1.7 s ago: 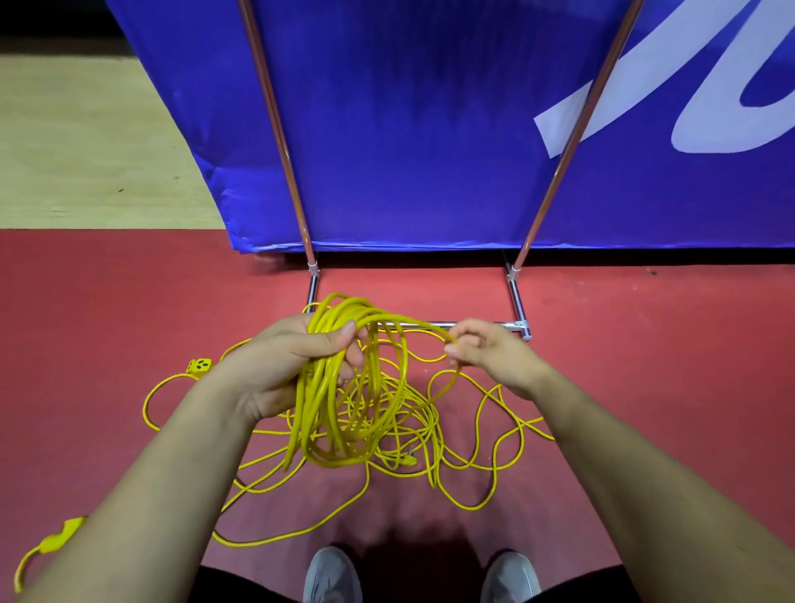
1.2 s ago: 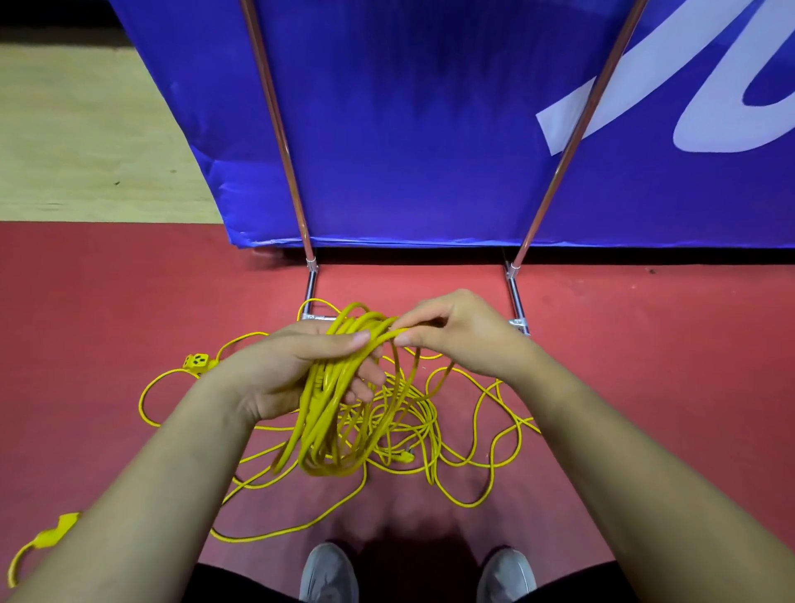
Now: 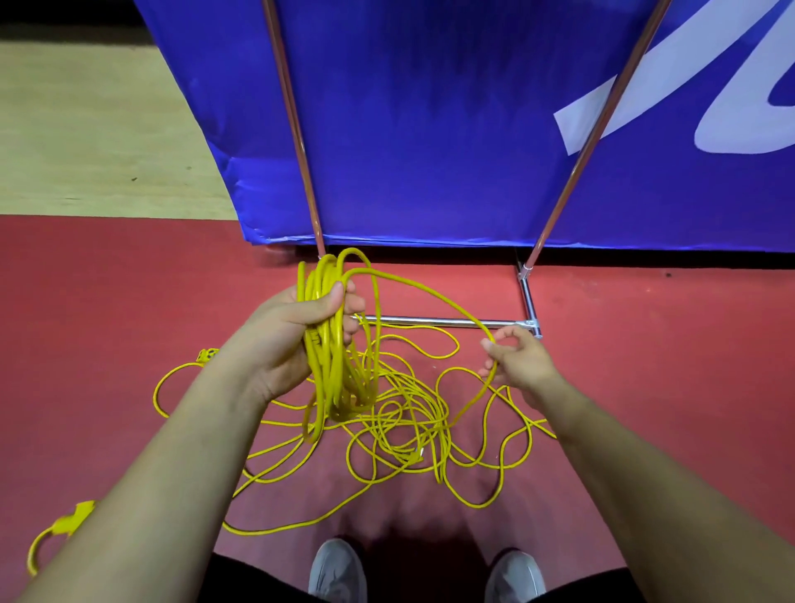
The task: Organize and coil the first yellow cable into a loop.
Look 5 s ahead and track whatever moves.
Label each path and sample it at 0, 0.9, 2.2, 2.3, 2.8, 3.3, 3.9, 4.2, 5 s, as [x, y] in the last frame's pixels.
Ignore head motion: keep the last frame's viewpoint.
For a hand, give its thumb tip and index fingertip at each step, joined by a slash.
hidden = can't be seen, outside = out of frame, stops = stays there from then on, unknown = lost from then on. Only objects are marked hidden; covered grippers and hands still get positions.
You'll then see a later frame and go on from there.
yellow extension cable: [338, 342] [363, 351] [366, 383] [369, 384] [376, 393] [379, 372] [329, 332] [326, 341] [382, 354]
left hand: [349, 289]/[360, 290] [370, 309]/[374, 304] [383, 342]/[396, 348] [397, 361]/[404, 357] [414, 384]/[415, 369] [394, 346]/[396, 343] [359, 290]/[360, 289] [346, 292]/[351, 302] [390, 308]/[391, 305]
right hand: [483, 345]/[494, 343] [456, 359]/[465, 368] [456, 320]/[449, 318] [440, 328]/[433, 324] [422, 335]/[411, 328] [465, 355]/[474, 353] [460, 294]/[462, 312] [481, 291]/[480, 297] [451, 341]/[456, 349]

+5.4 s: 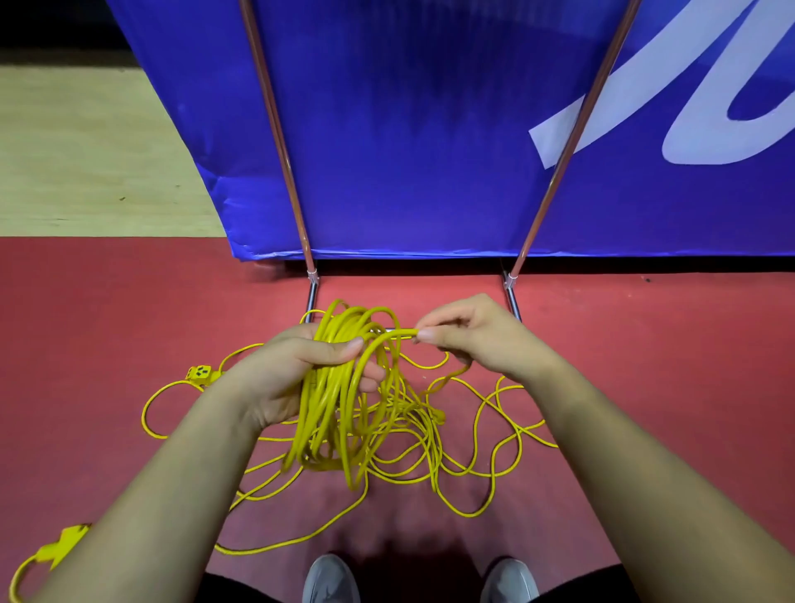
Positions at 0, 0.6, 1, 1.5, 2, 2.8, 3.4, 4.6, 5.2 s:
yellow extension cable: [342, 388] [343, 371] [318, 392] [340, 404] [332, 397] [337, 371] [326, 372] [301, 376] [316, 348]
left hand: [368, 350]/[376, 357] [361, 344]/[364, 332] [328, 342]/[340, 353] [361, 381]/[363, 378] [358, 357]/[355, 365] [340, 321]/[345, 316] [329, 329]/[336, 325] [305, 308]/[302, 308] [325, 302]/[319, 299]
right hand: [420, 333]/[415, 338] [418, 376]/[431, 379] [452, 332]/[443, 325] [383, 347]/[378, 351] [444, 333]/[438, 337] [447, 369]/[444, 366] [403, 392]/[419, 402] [477, 333]/[474, 327] [479, 350]/[483, 355]

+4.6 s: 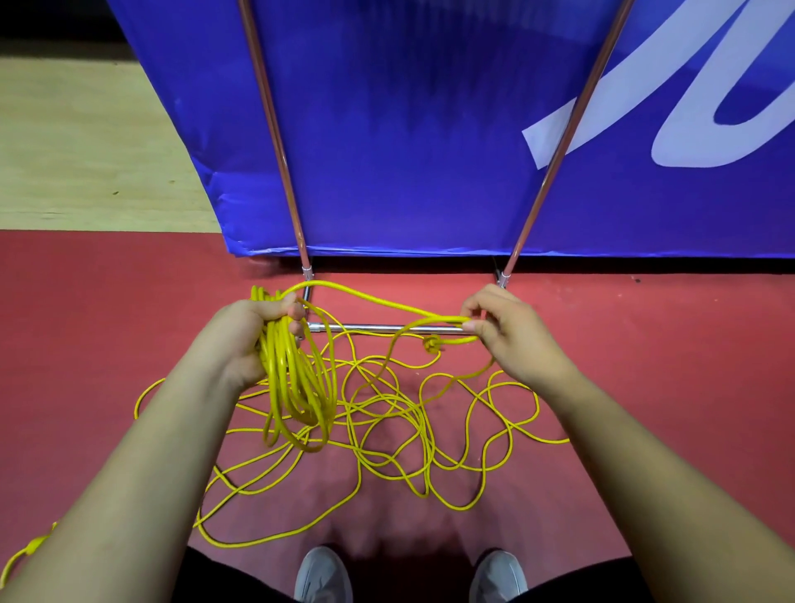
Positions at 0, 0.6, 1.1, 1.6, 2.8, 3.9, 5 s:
yellow extension cable: [296, 367] [311, 340] [308, 350] [301, 367] [377, 361] [369, 367] [335, 332]
left hand: [300, 301]/[297, 300] [320, 294]/[314, 291] [330, 312]/[325, 305] [324, 312]/[320, 311] [402, 329]/[404, 320] [387, 316]/[377, 320] [369, 304]/[359, 305]
right hand: [468, 327]/[465, 321] [470, 344]/[474, 349] [482, 339]/[472, 326] [460, 362]/[458, 365] [407, 355]/[420, 326] [450, 309]/[425, 337] [464, 361]/[471, 358]

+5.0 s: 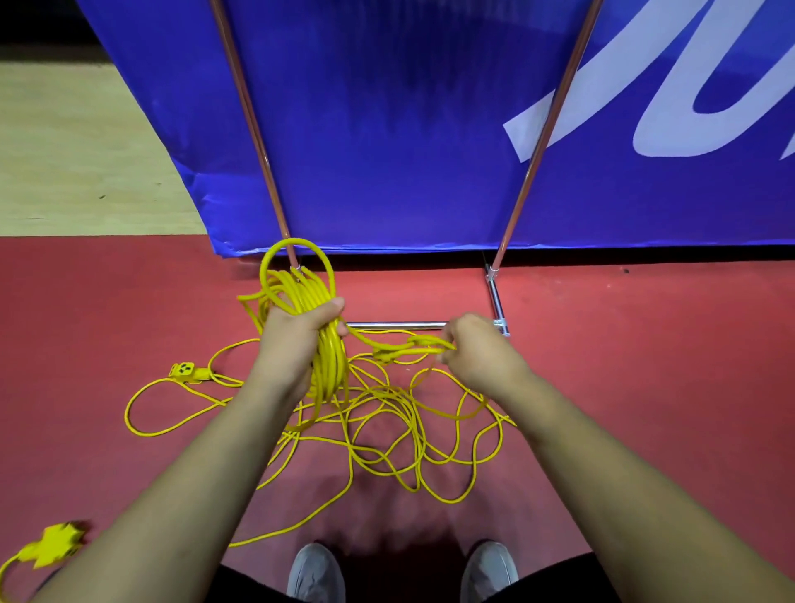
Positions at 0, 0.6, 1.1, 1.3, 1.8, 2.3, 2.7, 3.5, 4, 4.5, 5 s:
yellow extension cable: [311, 329] [295, 348] [326, 339] [329, 357] [344, 352] [332, 365] [333, 345] [326, 377] [321, 377] [339, 371] [331, 392]
left hand: [344, 301]/[333, 302] [326, 329]/[317, 330] [353, 321]/[346, 325] [360, 331]/[356, 333] [361, 319]/[367, 323] [340, 330]/[348, 329] [306, 280]/[323, 287] [363, 348]/[363, 355] [345, 336]/[362, 339] [342, 321]/[339, 325] [341, 334]/[346, 346]
right hand: [443, 355]/[451, 352] [503, 283]/[494, 284] [494, 315]/[492, 320] [508, 320]/[516, 328] [410, 312]/[403, 314] [414, 317]/[413, 321] [439, 344]/[447, 356] [380, 326]/[388, 336] [415, 329]/[408, 341] [419, 367]/[430, 372] [412, 327]/[403, 325]

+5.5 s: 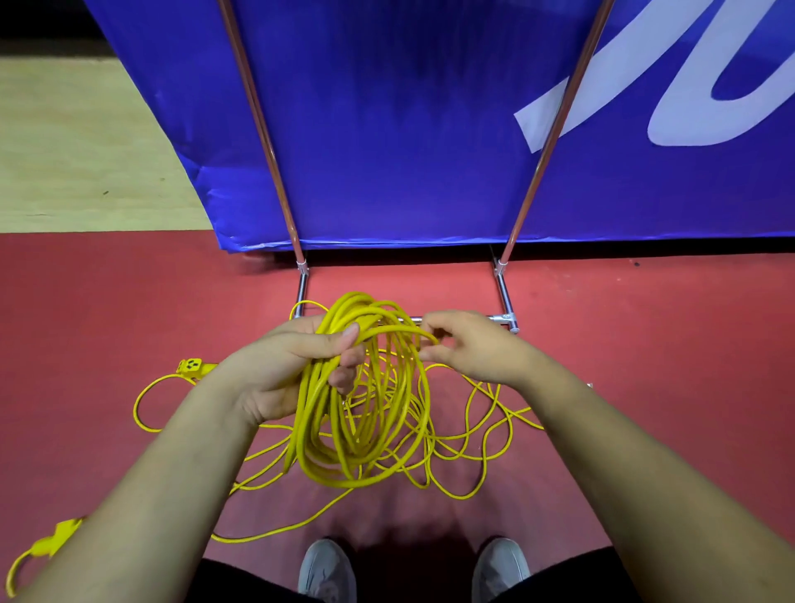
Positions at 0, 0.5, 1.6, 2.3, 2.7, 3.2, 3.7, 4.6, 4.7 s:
yellow extension cable: [358, 388] [374, 380] [348, 364] [343, 363] [321, 370] [348, 394] [341, 390] [303, 315] [291, 312]
left hand: [365, 338]/[359, 346] [369, 331]/[379, 335] [357, 314]/[365, 314] [363, 316]/[358, 311] [340, 307]/[357, 316] [387, 347]/[384, 355] [370, 344]/[381, 351] [296, 278]/[310, 272] [294, 269]/[305, 267]
right hand: [419, 355]/[430, 349] [436, 329]/[447, 342] [423, 323]/[425, 327] [406, 331]/[416, 335] [442, 306]/[434, 313] [384, 350]/[402, 341] [431, 308]/[429, 314] [435, 253]/[426, 254] [448, 212]/[446, 201]

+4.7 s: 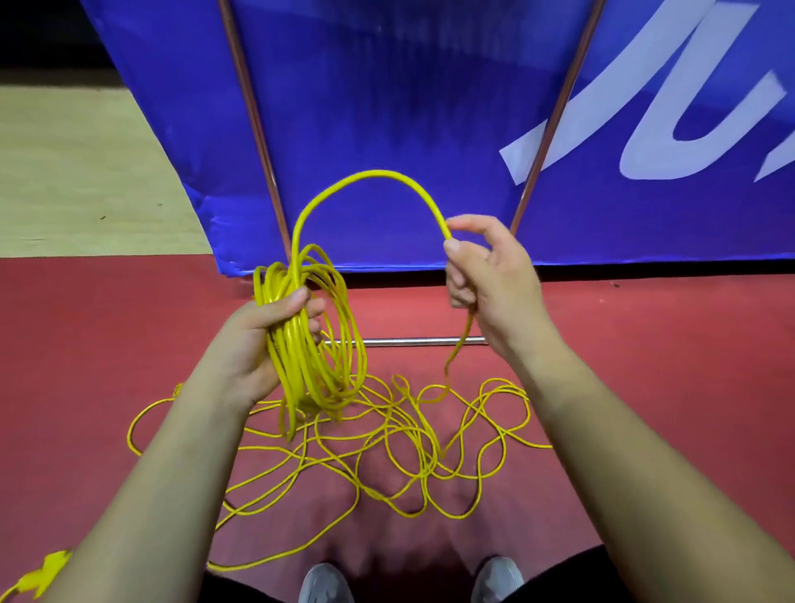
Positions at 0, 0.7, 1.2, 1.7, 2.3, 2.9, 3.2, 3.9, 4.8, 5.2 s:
yellow extension cable: [308, 336] [366, 382] [345, 400] [350, 377] [355, 413] [326, 415] [355, 417] [322, 364] [351, 399] [346, 382]
left hand: [314, 298]/[319, 295] [396, 355]/[399, 361] [377, 354]/[384, 355] [351, 334]/[355, 333] [381, 383]/[385, 382] [350, 351]/[352, 363] [381, 382]/[385, 383] [306, 327]/[319, 324] [365, 354]/[375, 358] [350, 328]/[350, 329]
right hand: [446, 246]/[445, 237] [409, 322]/[404, 320] [432, 329]/[430, 334] [419, 366]/[425, 375] [386, 356]/[389, 355] [435, 328]/[429, 327] [385, 344]/[388, 337] [462, 387]/[475, 389] [395, 310]/[402, 311] [422, 331]/[424, 335]

